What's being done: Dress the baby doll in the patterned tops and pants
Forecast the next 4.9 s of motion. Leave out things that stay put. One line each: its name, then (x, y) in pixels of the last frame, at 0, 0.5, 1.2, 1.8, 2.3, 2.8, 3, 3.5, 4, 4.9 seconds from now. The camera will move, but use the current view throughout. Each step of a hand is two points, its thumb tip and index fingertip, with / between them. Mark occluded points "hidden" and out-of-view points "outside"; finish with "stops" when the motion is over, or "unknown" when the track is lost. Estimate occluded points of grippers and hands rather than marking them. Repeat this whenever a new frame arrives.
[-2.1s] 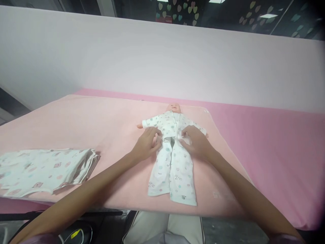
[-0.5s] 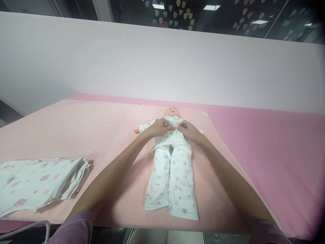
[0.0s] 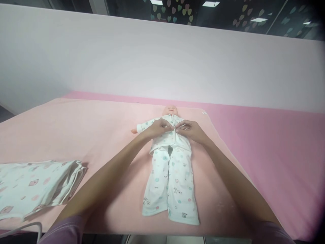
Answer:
left hand: (176, 129)/(172, 131) (177, 130)/(172, 132) (171, 124)/(169, 122) (175, 122)/(168, 126) (173, 124)/(168, 127) unknown
right hand: (176, 131)/(176, 129) (173, 131)/(176, 128) (178, 123)/(175, 122) (175, 121)/(175, 119) (175, 124)/(174, 123) (172, 123)/(175, 122) (171, 122)/(176, 121) (174, 123)/(176, 122) stops

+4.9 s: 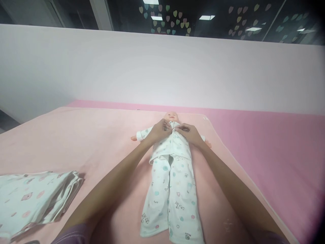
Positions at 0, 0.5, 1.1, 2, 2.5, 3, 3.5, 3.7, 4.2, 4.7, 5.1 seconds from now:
left hand: (173, 131)/(170, 127) (172, 132)/(169, 126) (175, 128)/(166, 126) (175, 128)/(170, 126) (171, 124)/(171, 122) (172, 122)/(174, 122) (171, 122)/(174, 122) stops
right hand: (175, 130)/(175, 128) (175, 128)/(175, 128) (175, 128)/(176, 127) (174, 130)/(176, 130) (176, 124)/(175, 120) (172, 121)/(175, 121) (172, 122)/(175, 121) (172, 122)/(176, 122) (173, 123)/(175, 121) (172, 124)/(174, 123) (172, 125)/(173, 125)

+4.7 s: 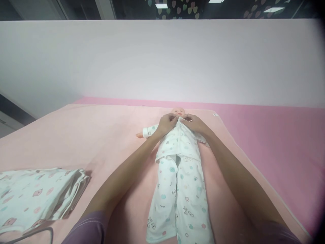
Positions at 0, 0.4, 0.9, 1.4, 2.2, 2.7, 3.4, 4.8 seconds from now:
patterned baby pants: (178, 197) (178, 197) (178, 197) (178, 197) (178, 197) (181, 197) (181, 189) (182, 192)
left hand: (179, 116)/(179, 119) (179, 117)/(178, 120) (178, 119)/(178, 121) (179, 119)/(178, 121) (178, 123)/(171, 119) (177, 163)/(171, 146) (166, 227)/(148, 221) (178, 168)/(180, 153)
right hand: (180, 121)/(181, 120) (179, 122)/(180, 122) (180, 121)/(180, 122) (181, 120)/(182, 119) (187, 122)/(189, 120) (188, 164)/(185, 158) (202, 212)/(210, 187) (186, 160)/(189, 153)

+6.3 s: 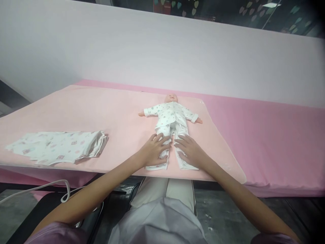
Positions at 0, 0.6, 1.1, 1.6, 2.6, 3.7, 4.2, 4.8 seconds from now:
left hand: (166, 158)/(172, 150) (159, 124)/(160, 125) (154, 130)/(155, 127) unknown
right hand: (180, 152)/(173, 147) (182, 125)/(178, 126) (189, 134)/(189, 131) (198, 117)/(193, 114) (176, 113)/(175, 112) (174, 112)/(175, 114) (174, 113)/(175, 115) (172, 108)/(174, 108)

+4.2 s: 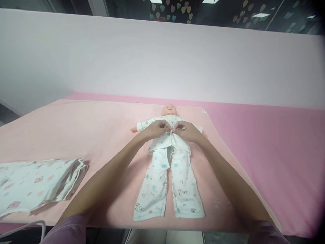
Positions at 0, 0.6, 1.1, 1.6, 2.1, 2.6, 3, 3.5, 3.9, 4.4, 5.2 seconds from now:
patterned baby top: (170, 134) (170, 134) (170, 135) (170, 135) (170, 135) (170, 135) (170, 131) (170, 125) (170, 132) stops
patterned baby pants: (170, 179) (170, 179) (170, 179) (170, 179) (170, 179) (170, 179) (170, 179) (170, 179) (170, 179) (168, 190) (168, 222)
left hand: (172, 130)/(170, 131) (171, 123)/(167, 125) (172, 122)/(162, 124) (171, 120)/(164, 124) (170, 116)/(166, 120) (171, 116)/(167, 119) (168, 127)/(164, 122) (144, 127)/(143, 134) (151, 135)/(148, 125) (165, 168)/(159, 153) (160, 208)/(155, 188)
right hand: (173, 130)/(174, 132) (171, 123)/(173, 123) (172, 123)/(175, 124) (173, 123)/(172, 123) (171, 115)/(172, 117) (173, 116)/(173, 117) (176, 128)/(177, 123) (197, 131)/(200, 138) (191, 138)/(192, 131) (179, 166)/(185, 156) (183, 210)/(187, 190)

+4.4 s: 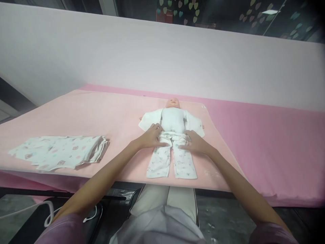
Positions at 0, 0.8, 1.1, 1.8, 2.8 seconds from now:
patterned baby pants: (172, 153) (172, 169) (172, 184) (185, 145) (187, 145)
left hand: (169, 145)/(164, 135) (165, 171)/(160, 159) (160, 180)/(158, 177) unknown
right hand: (179, 145)/(184, 138) (181, 173)/(184, 161) (190, 180)/(189, 182) (212, 93)/(215, 106) (233, 123)/(219, 116)

